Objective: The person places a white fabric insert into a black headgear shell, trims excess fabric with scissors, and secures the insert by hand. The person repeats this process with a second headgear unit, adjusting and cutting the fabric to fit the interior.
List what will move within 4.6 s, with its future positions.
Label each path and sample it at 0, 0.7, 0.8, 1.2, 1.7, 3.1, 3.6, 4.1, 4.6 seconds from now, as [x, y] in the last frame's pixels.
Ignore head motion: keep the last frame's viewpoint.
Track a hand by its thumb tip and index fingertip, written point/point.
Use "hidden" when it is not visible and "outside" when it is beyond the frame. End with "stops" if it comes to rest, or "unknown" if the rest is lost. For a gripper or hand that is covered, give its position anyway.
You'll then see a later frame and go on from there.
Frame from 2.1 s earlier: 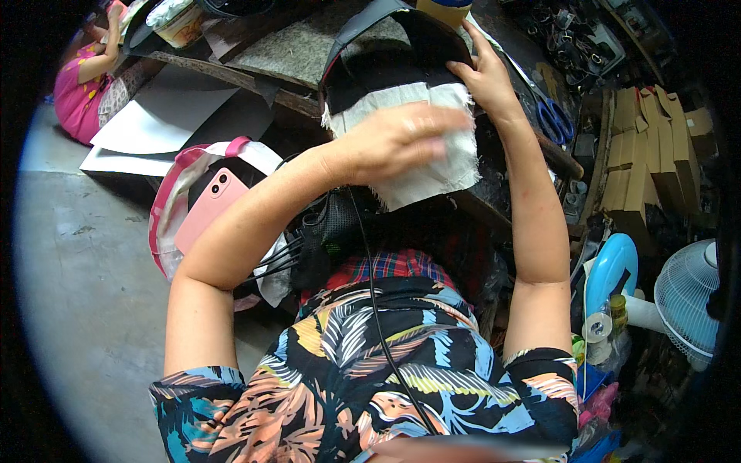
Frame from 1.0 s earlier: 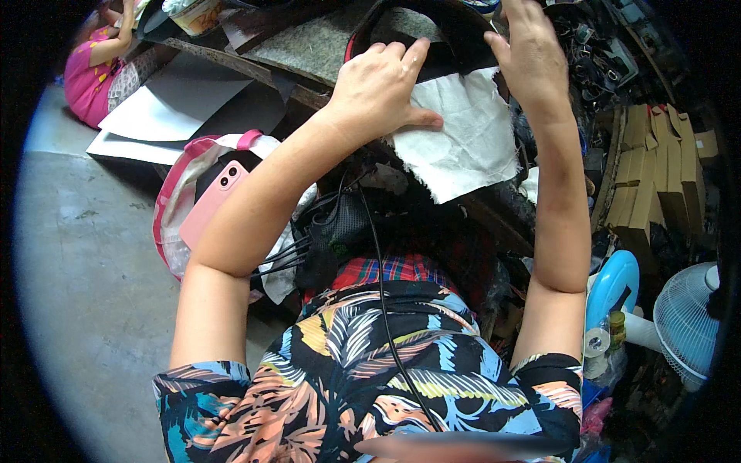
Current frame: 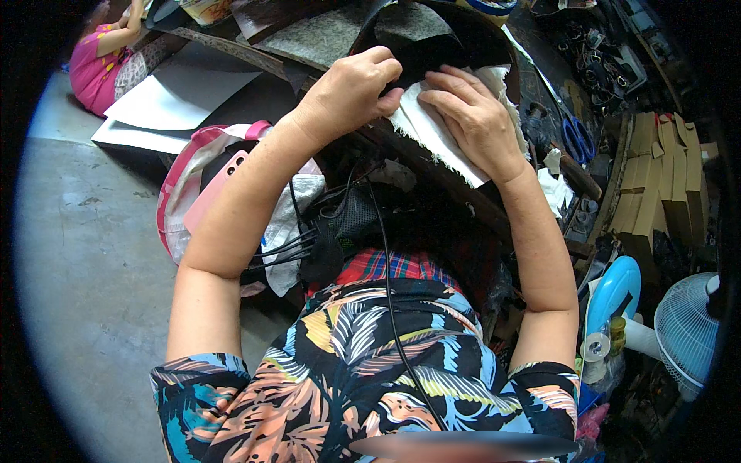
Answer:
black leather shell: [440, 49] [436, 49] [435, 49] [434, 49] [434, 49] [429, 47] stops
left hand: [395, 89]/[394, 76] [391, 99]/[393, 87] [390, 90]/[392, 83] [375, 70]/[391, 62] [370, 96]/[376, 92] [372, 68]/[372, 58] [374, 72]/[373, 60] [368, 95]/[384, 75] [374, 107]/[390, 81]
right hand: [438, 107]/[428, 94] [438, 113]/[422, 102] [437, 113]/[421, 103] [436, 115]/[421, 105] [436, 112]/[420, 101] [389, 137]/[391, 97] [385, 150]/[374, 106] [394, 141]/[407, 101] [400, 137]/[413, 109]

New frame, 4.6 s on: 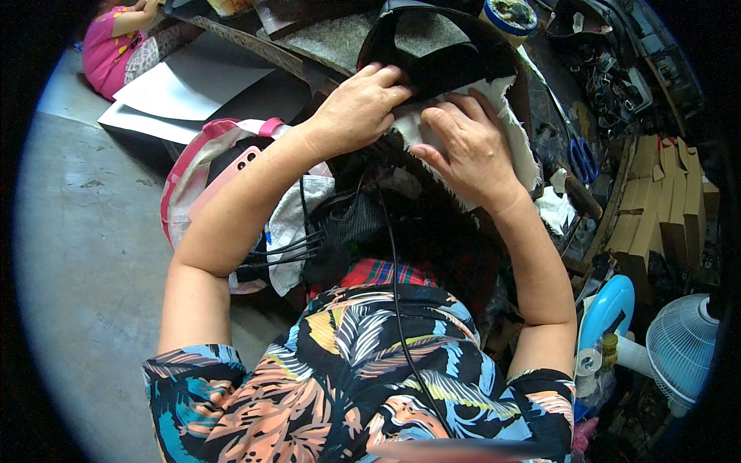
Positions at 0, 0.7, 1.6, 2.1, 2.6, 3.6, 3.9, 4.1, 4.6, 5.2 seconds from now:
black leather shell: [446, 64] [444, 68] [451, 67] [447, 64] [445, 67] [438, 66] [437, 68] [441, 65] [445, 68] [471, 66]
white fabric insert: [467, 139] [457, 142] [455, 139] [455, 137] [453, 139] [466, 140] [449, 144] [465, 141] [459, 141] [513, 124]
left hand: [390, 115]/[408, 90] [385, 121]/[393, 90] [393, 68]/[392, 66] [379, 99]/[404, 94] [377, 117]/[378, 114] [387, 116]/[391, 106] [388, 122]/[395, 115] [382, 129]/[395, 122] [389, 118]/[421, 83] [435, 115]/[434, 97]
right hand: [415, 147]/[429, 121] [441, 120]/[442, 78] [433, 141]/[434, 128] [431, 140]/[432, 123] [420, 145]/[425, 108] [404, 145]/[409, 109] [442, 122]/[448, 91] [428, 122]/[417, 86] [483, 120]/[476, 89] [453, 159]/[455, 137]

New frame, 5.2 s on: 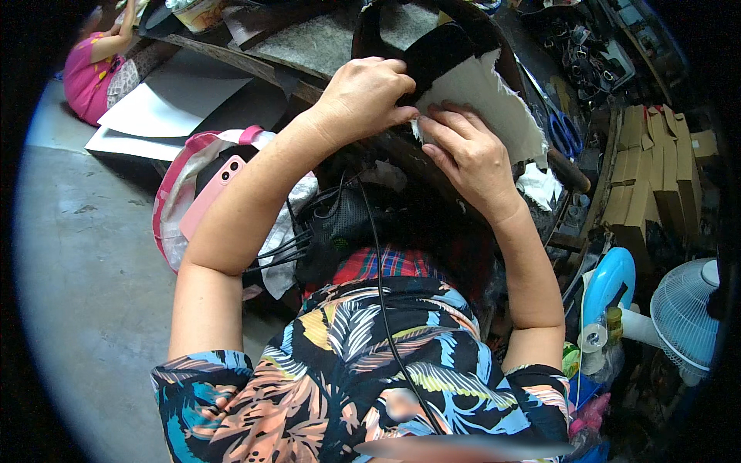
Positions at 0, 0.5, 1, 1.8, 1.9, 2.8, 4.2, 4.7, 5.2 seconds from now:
white fabric insert: [486, 104] [488, 105] [487, 107] [469, 118] [466, 120] [469, 123] [464, 126] [463, 125] [465, 119]
left hand: [407, 105]/[405, 87] [405, 86]/[401, 76] [406, 82]/[404, 74] [384, 101]/[394, 97] [383, 106]/[387, 103] [388, 101]/[380, 92] [392, 134]/[401, 120] [385, 127]/[399, 102] [374, 114]/[380, 108]
right hand: [429, 146]/[429, 123] [411, 134]/[409, 105] [407, 112]/[411, 106] [424, 86]/[421, 75] [426, 81]/[423, 73] [414, 89]/[416, 86] [413, 76]/[415, 68] [420, 89]/[420, 78] [432, 110]/[422, 80]

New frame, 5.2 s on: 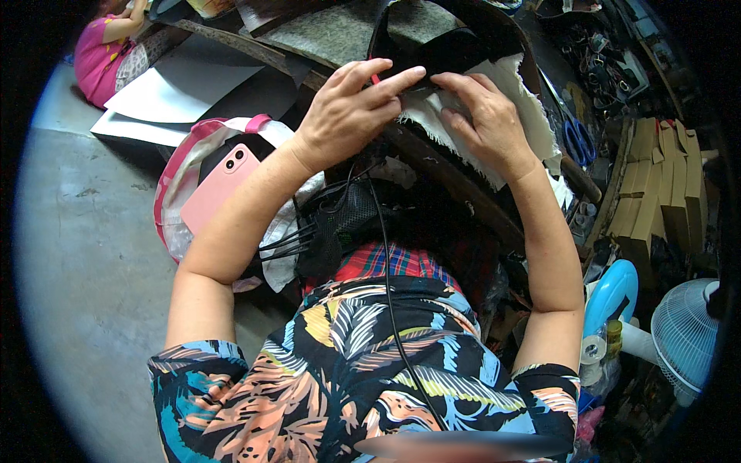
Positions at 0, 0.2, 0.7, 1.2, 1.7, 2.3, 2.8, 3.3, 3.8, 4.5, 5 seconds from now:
black leather shell: [446, 49] [439, 52] [438, 54] [444, 49] [442, 48] [443, 51] [452, 48] [458, 49] [451, 53] [409, 44] [414, 54]
white fabric insert: [480, 119] [472, 122] [473, 126] [494, 114] [488, 129] [496, 103] [517, 98] [523, 99] [505, 104] [478, 123] [463, 143]
hammer with cloth-wrapped handle: [579, 181] [579, 181] [579, 181] [581, 138] [500, 105] [555, 67] [493, 119] [502, 123] [513, 123] [565, 137] [593, 150]
left hand: [386, 108]/[394, 103] [387, 112]/[392, 108] [389, 111]/[411, 100] [401, 106]/[415, 99] [403, 124]/[413, 116] [410, 124]/[422, 113] [398, 102]/[402, 100] [403, 101]/[409, 105] [395, 88]/[409, 87] [398, 127]/[417, 116] [404, 122]/[442, 105]
right hand: [447, 108]/[439, 77] [462, 94]/[453, 61] [497, 122]/[485, 98] [582, 156]/[586, 150] [513, 125]/[515, 103] [550, 109]/[558, 78] [506, 137]/[508, 116] [499, 143]/[503, 125] [530, 151]/[526, 128] [572, 156]/[579, 142] [464, 91]/[461, 66]

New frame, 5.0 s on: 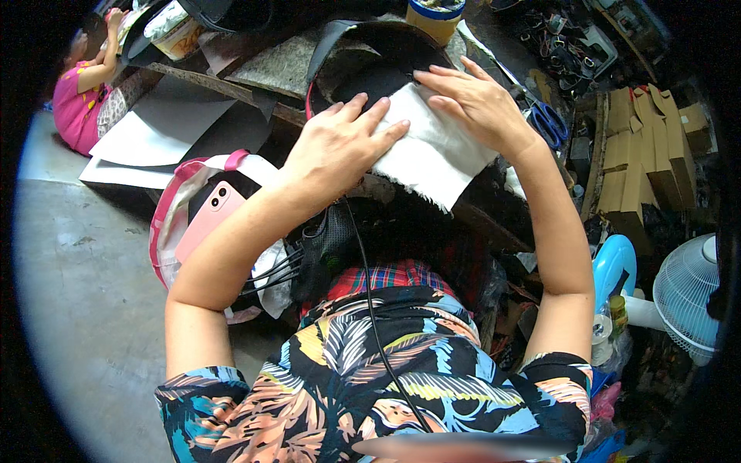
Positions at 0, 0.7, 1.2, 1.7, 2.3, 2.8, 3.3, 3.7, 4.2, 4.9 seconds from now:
black leather shell: [370, 72] [494, 85] [415, 148] [387, 132] [368, 123] [389, 140] [381, 146] [381, 154] [359, 153] [355, 160]
white fabric insert: [431, 150] [646, 30] [412, 28] [446, 70] [325, 5] [341, 11] [352, 18] [360, 29] [404, 47] [453, 103]
blue-handled scissors: [544, 119] [544, 119] [544, 119] [520, 85] [573, 120] [508, 176] [510, 172] [507, 172] [535, 165] [541, 189]
left hand: [370, 140]/[405, 117] [376, 55]/[378, 34] [403, 93]/[406, 65] [361, 89]/[372, 53] [327, 71]/[329, 31] [340, 88]/[348, 42] [340, 94]/[357, 50] [341, 105]/[362, 65] [345, 112]/[383, 68] [365, 132]/[411, 96]
right hand: [424, 100]/[419, 75] [560, 120]/[572, 80] [488, 90]/[475, 72] [506, 91]/[512, 72] [567, 141]/[565, 128] [484, 207]/[505, 181] [490, 214]/[500, 182] [494, 219]/[497, 178] [514, 210]/[525, 168] [532, 234]/[553, 187]

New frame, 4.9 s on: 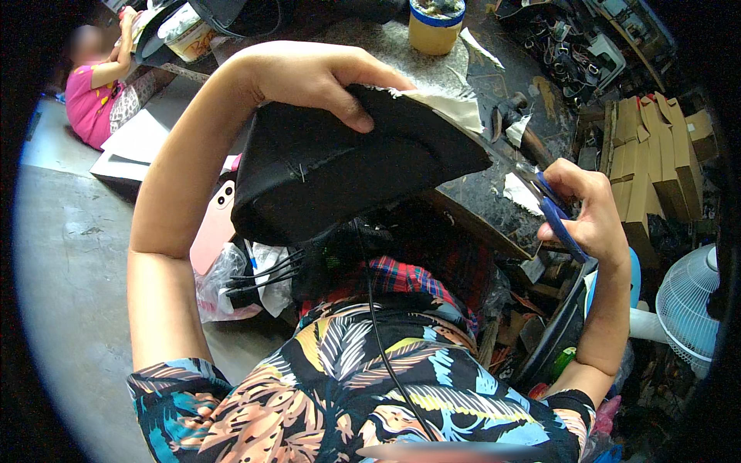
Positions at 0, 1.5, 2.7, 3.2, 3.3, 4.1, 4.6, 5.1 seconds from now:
black leather shell: [353, 162] [385, 141] [402, 157] [404, 164] [407, 164] [346, 78] [358, 95] [366, 97]
white fabric insert: [449, 108] [474, 110] hidden hidden hidden hidden hidden hidden
blue-handled scissors: [538, 194] [541, 194] [552, 206] [551, 200] [552, 198] [547, 111] [531, 80] [531, 80]
white fabric offcut: [440, 165] [440, 165] [440, 165] [440, 165] [440, 165] [440, 165] [440, 165] [441, 221]
left hand: [362, 135]/[409, 101] [394, 115]/[437, 87] [423, 131]/[473, 49] [425, 144]/[464, 15] [432, 144]/[466, 13] [291, 54]/[293, 41] [299, 80]/[297, 62] [303, 67]/[308, 55]
right hand: [528, 239]/[552, 193] [526, 222]/[540, 182] [525, 218]/[516, 184] [524, 205]/[517, 182] [524, 188]/[517, 173] [548, 120]/[560, 109] [532, 103]/[533, 82] [460, 222]/[439, 189]

